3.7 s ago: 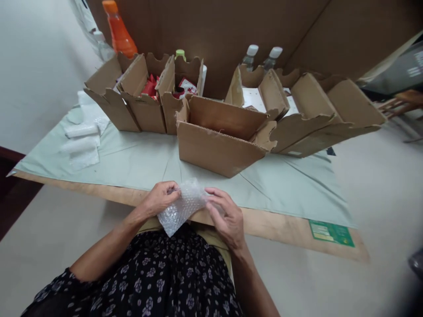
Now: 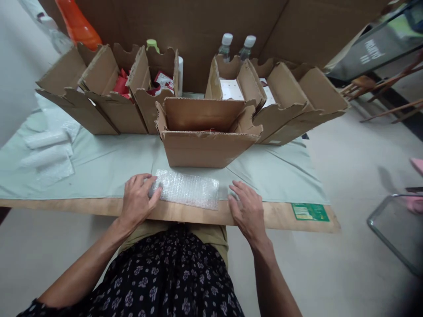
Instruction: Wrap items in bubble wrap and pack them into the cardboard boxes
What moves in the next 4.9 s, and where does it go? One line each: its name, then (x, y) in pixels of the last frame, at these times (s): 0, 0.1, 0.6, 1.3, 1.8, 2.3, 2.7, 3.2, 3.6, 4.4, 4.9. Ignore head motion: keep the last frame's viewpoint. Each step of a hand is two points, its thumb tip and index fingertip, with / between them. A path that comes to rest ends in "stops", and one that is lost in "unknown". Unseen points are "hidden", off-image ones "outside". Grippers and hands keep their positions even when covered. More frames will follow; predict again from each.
small bubble wrap sheet: (187, 188) (187, 189) (161, 198) (151, 185) (152, 179) (150, 180) (149, 180) (146, 181) (150, 183) (262, 123) (206, 126)
left hand: (159, 187)/(158, 179) (157, 186)/(151, 180) (137, 176)/(137, 167) (143, 215)/(147, 197) (143, 197)/(141, 181) (140, 194)/(143, 184) (141, 194)/(141, 184) (135, 185)/(137, 177) (138, 194)/(138, 185) (171, 155)/(167, 129) (177, 150)/(181, 145)
right hand: (230, 195)/(229, 187) (216, 189)/(217, 179) (184, 214)/(181, 193) (164, 207)/(161, 200) (164, 200)/(153, 195) (160, 190)/(155, 184) (156, 190)/(149, 188) (154, 189)/(148, 183) (153, 187)/(149, 185) (260, 129)/(256, 114) (181, 131)/(180, 137)

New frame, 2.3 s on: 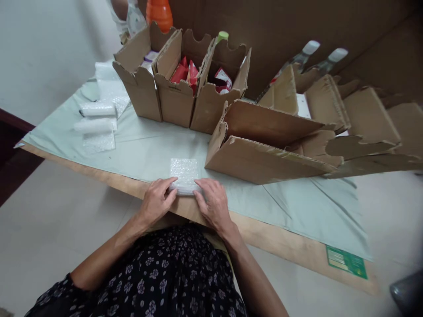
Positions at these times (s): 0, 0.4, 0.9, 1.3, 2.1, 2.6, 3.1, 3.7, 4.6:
small bubble wrap sheet: (184, 177) (182, 176) (179, 176) (184, 180) (393, 167) (284, 144) (236, 134) (226, 167) (203, 153)
cardboard box with red and yellow cracker bag: (268, 145) (268, 145) (268, 145) (268, 145) (268, 145) (273, 152) (273, 147) (261, 189) (226, 148)
left hand: (174, 188)/(178, 179) (175, 189)/(177, 179) (170, 178)/(173, 171) (175, 190)/(173, 179) (231, 163)/(243, 137) (234, 159)/(242, 155) (213, 163)/(204, 130) (214, 196)/(209, 168) (206, 199)/(191, 169)
right hand: (196, 191)/(191, 183) (189, 189)/(182, 185) (187, 188)/(182, 179) (189, 186)/(185, 182) (392, 176)/(396, 156) (235, 137)/(231, 143) (386, 187)/(377, 180) (282, 213)/(286, 202) (265, 149)/(279, 133)

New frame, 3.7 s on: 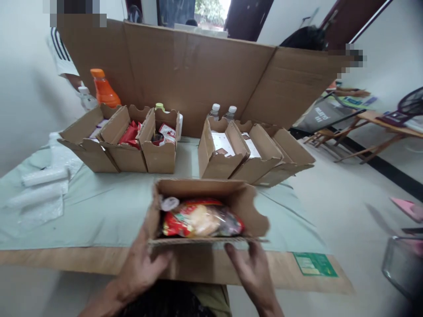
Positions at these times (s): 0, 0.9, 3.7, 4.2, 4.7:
small bubble wrap sheet: (169, 204) (150, 197) hidden hidden hidden
cardboard box with red and yellow cracker bag: (205, 216) (171, 186) (182, 141) stops
cardboard box with white and dark red bag: (161, 141) (161, 141) (158, 142) (107, 201) (135, 204)
left hand: (166, 237)/(158, 209) (163, 242)/(142, 215) (113, 262)/(133, 253) unknown
right hand: (225, 234)/(228, 221) (199, 179)/(208, 163) (164, 148)/(162, 153) (90, 279)/(95, 270) (178, 189)/(173, 179)

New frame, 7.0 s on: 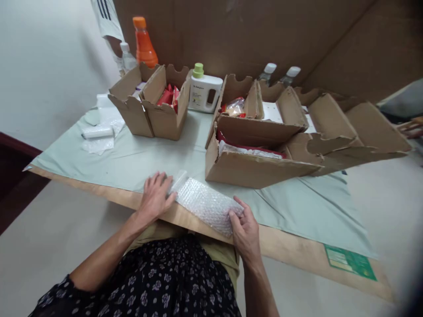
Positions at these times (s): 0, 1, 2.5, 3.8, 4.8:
bubble wrap strip with curled end: (206, 204) (190, 192) (185, 184) (177, 188) (325, 156)
left hand: (179, 194)/(177, 179) (180, 162)/(185, 147) (174, 198)/(178, 190) (170, 192)/(169, 182) (191, 191)/(193, 175)

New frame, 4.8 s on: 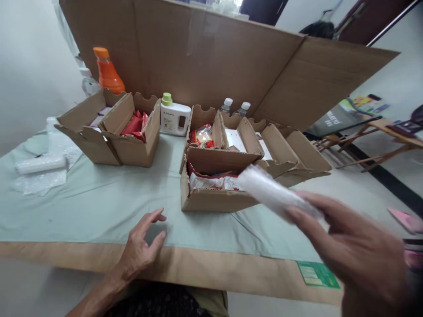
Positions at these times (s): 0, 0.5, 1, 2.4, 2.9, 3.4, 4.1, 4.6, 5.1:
cardboard box with white and dark red bag: (218, 180) (218, 180) (218, 180) (214, 227) (206, 225) (137, 191) (160, 161) (166, 130) (166, 130)
bubble wrap strip with curled end: (278, 195) (204, 173) hidden (197, 209) (190, 208) (131, 186) (155, 157) (163, 131) (163, 131)
left hand: (161, 231)/(163, 211) (169, 233)/(177, 224) (169, 233)/(176, 225) (172, 248)/(167, 229) (168, 254)/(159, 216) (142, 250)/(114, 222) (177, 217)/(161, 189) (171, 215)/(176, 205) (154, 237)/(160, 225)
right hand: (282, 206)/(276, 196) (202, 164)/(209, 169) unknown

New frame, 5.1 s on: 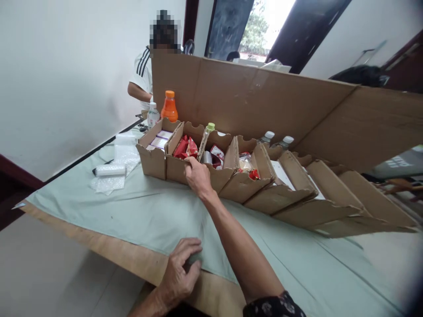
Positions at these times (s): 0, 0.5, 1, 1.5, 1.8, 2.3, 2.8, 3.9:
cardboard box with bright red snack bags: (185, 153) (194, 221) (218, 234) (249, 209) stops
long curled bubble wrap strip: (110, 172) (110, 172) (110, 172) (110, 172) (110, 172) (112, 173) (197, 280) outside
left hand: (196, 261)/(203, 250) (148, 248)/(136, 224) (181, 252)/(175, 220) (195, 241)/(189, 214) (146, 217)/(147, 206) (110, 170)/(112, 167) (188, 280)/(190, 272) (213, 298)/(206, 255)
right hand: (186, 167)/(184, 156) (238, 253)/(227, 244) (233, 285)/(240, 255) (251, 251)/(253, 237) (252, 254)/(254, 241) (254, 252)/(255, 241) (235, 316)/(235, 247) unknown

